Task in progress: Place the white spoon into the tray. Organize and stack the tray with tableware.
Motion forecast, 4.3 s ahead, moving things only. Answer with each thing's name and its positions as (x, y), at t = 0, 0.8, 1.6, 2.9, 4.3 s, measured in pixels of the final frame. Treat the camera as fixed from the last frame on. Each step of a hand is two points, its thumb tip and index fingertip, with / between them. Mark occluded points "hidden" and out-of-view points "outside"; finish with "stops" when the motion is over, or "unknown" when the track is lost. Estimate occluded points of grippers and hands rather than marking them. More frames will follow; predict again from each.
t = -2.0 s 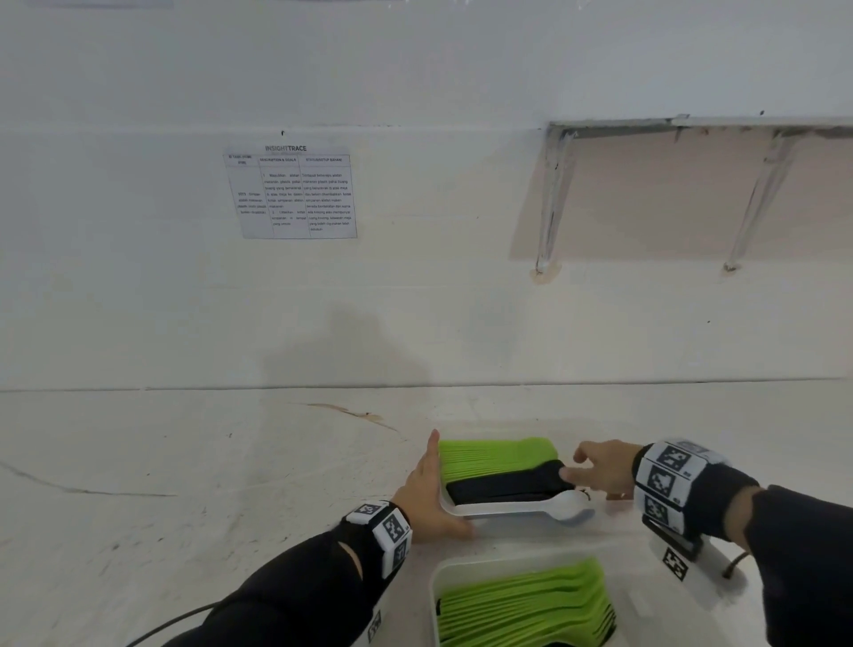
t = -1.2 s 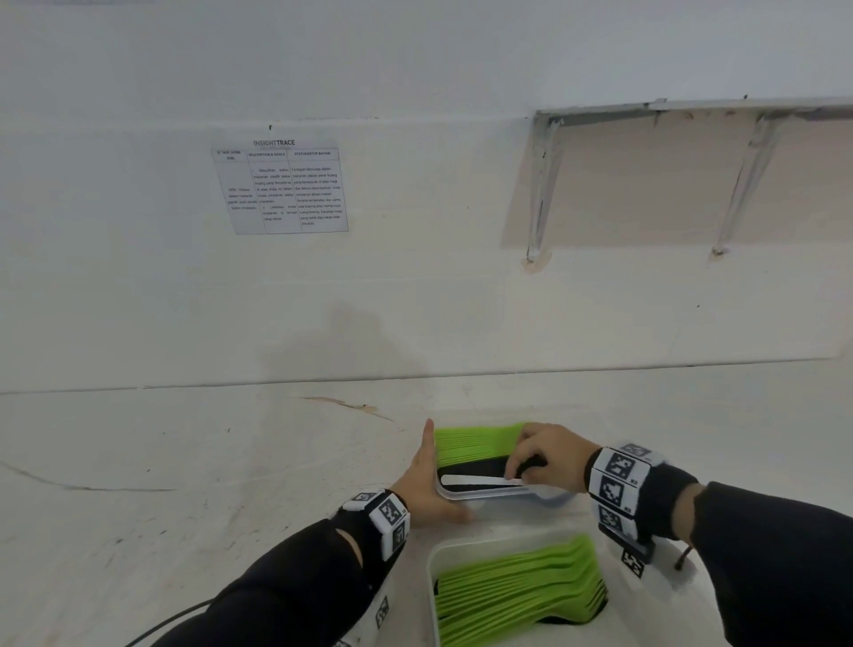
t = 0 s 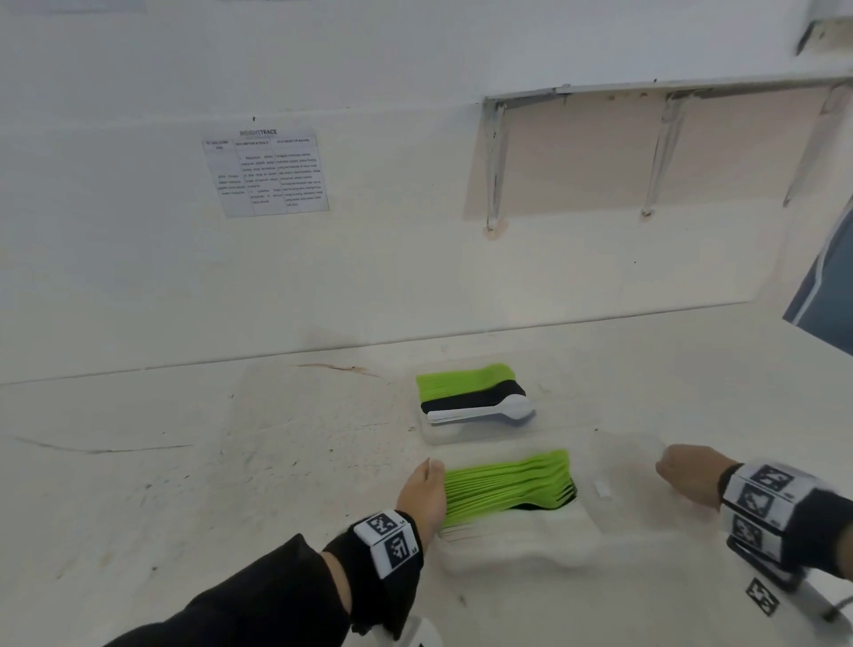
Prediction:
clear tray of forks: (553, 504) (500, 489) (212, 532) (175, 560) (175, 560)
clear ribbed plastic lid: hidden hidden hidden (512, 516) (157, 519)
left hand: (435, 456)/(438, 457) (372, 459)/(380, 466) (79, 513)/(81, 525) (414, 484)/(383, 462) outside
right hand: (662, 449)/(665, 468) (610, 446)/(604, 458) (306, 479)/(328, 481) (608, 465)/(612, 460) (328, 507)/(286, 514)

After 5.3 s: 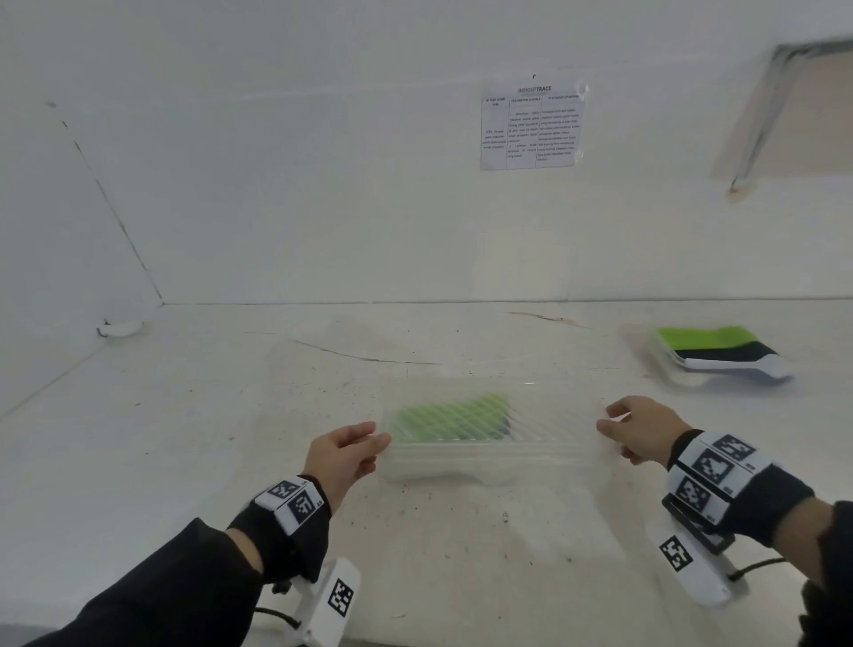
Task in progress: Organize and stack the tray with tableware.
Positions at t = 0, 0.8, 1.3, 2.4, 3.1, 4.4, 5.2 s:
white plastic spoon: (741, 365) (741, 365) (741, 365) (741, 365) (741, 365) (741, 365) (759, 407)
clear tray of forks: (490, 451) (490, 451) (490, 451) (487, 445) (495, 322) (502, 322) (502, 322)
clear tray of spoons: (753, 355) (753, 355) (753, 355) (753, 355) (753, 355) (760, 358) (783, 387)
clear ribbed plastic lid: (493, 416) (489, 419) (487, 415) (487, 423) (495, 308) (504, 309) (504, 309)
left hand: (386, 437)/(378, 426) (390, 412)/(382, 414) (401, 380)/(397, 377) (402, 409)/(384, 408) (438, 296)/(413, 293) (673, 338)/(648, 337) (672, 369)/(665, 372)
right hand: (598, 420)/(609, 414) (592, 411)/(604, 408) (571, 387)/(580, 388) (569, 400)/(594, 380) (559, 296)/(581, 296) outside outside

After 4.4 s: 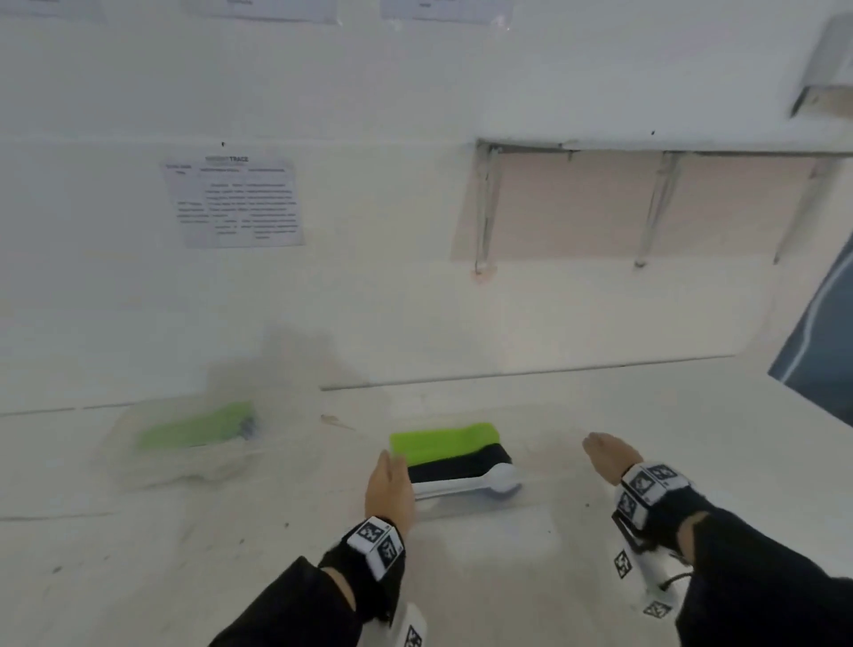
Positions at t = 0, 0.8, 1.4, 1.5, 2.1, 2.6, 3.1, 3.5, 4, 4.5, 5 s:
white plastic spoon: (472, 484) (469, 547) (473, 618) (472, 617) (472, 621) (472, 621) (472, 621) hidden hidden hidden hidden
clear tray of spoons: (496, 464) (500, 512) (505, 571) (503, 570) stops
clear ribbed plastic lid: hidden hidden (497, 484) (497, 484) (497, 484) (484, 469) (494, 451) (514, 564) (512, 576) (512, 567) (501, 561)
left hand: (401, 455)/(388, 447) (372, 513)/(381, 507) (367, 554)/(377, 546) (367, 555)/(366, 538) (337, 471)/(338, 475) (390, 473)/(392, 483) (357, 471)/(366, 455) (355, 558)/(363, 536) (374, 587)/(362, 574) (362, 562)/(353, 577) (368, 537)/(356, 544)
right hand: (578, 427)/(593, 440) (603, 476)/(602, 483) (608, 526)/(612, 525) (609, 521)/(602, 502) (598, 433)/(596, 475) (565, 460)/(563, 445) (591, 434)/(592, 422) (643, 528)/(619, 526) (622, 551)/(624, 522) (628, 528)/(631, 527) (617, 513)/(620, 500)

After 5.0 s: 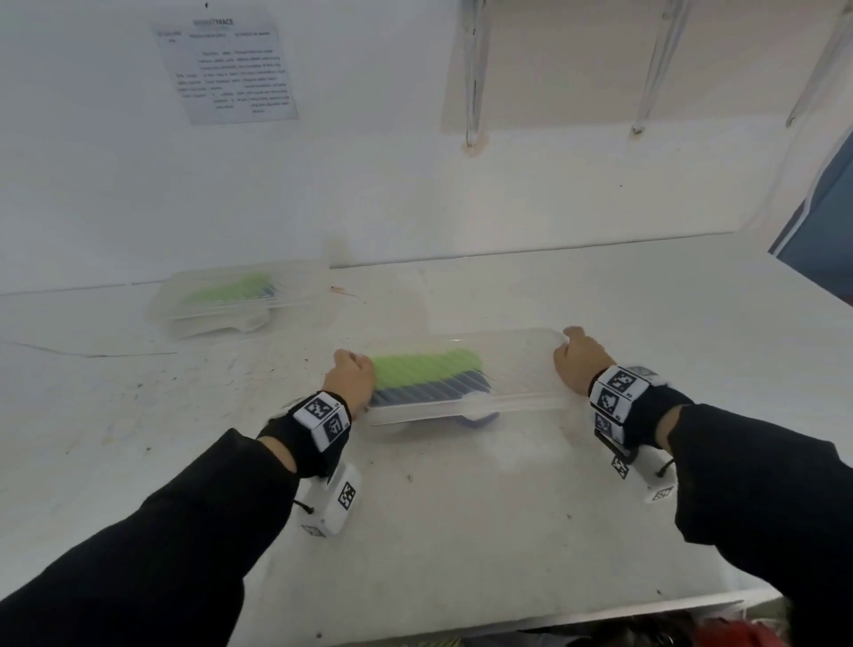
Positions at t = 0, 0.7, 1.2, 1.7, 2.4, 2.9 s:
clear tray of spoons: (462, 387) (462, 387) (478, 398) (474, 396) (435, 282) (431, 280)
clear ribbed plastic lid: (462, 367) (462, 367) (474, 375) (469, 377) (432, 257) (427, 256)
left hand: (362, 356)/(355, 365) (362, 327)/(356, 348) (375, 372)/(355, 374) (370, 388)/(360, 396) (358, 275)/(360, 278) (355, 271)/(346, 266)
right hand: (568, 342)/(575, 337) (543, 325)/(551, 338) (562, 347)/(571, 357) (556, 358)/(569, 365) (509, 258)/(510, 260) (504, 253)/(505, 258)

